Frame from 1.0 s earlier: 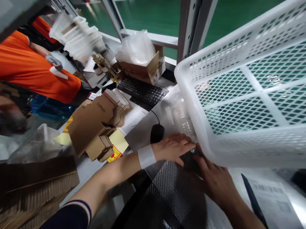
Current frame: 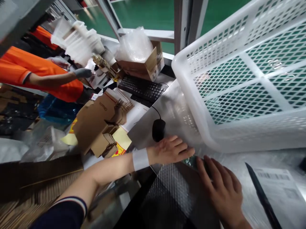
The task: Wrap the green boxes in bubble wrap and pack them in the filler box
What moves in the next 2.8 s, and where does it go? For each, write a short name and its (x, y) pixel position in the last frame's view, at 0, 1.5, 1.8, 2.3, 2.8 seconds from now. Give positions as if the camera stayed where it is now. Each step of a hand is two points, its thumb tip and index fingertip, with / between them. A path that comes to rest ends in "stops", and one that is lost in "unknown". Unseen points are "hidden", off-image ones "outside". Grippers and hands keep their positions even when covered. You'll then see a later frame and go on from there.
small green box: (192, 164) (184, 173) (185, 180) (196, 159) (191, 169)
bubble wrap sheet: (175, 191) (177, 187) (180, 197) (186, 183) (185, 188)
left hand: (184, 152)/(192, 149) (176, 174)/(175, 146) (171, 184)/(177, 163) (186, 154)/(191, 150) (179, 166)/(185, 155)

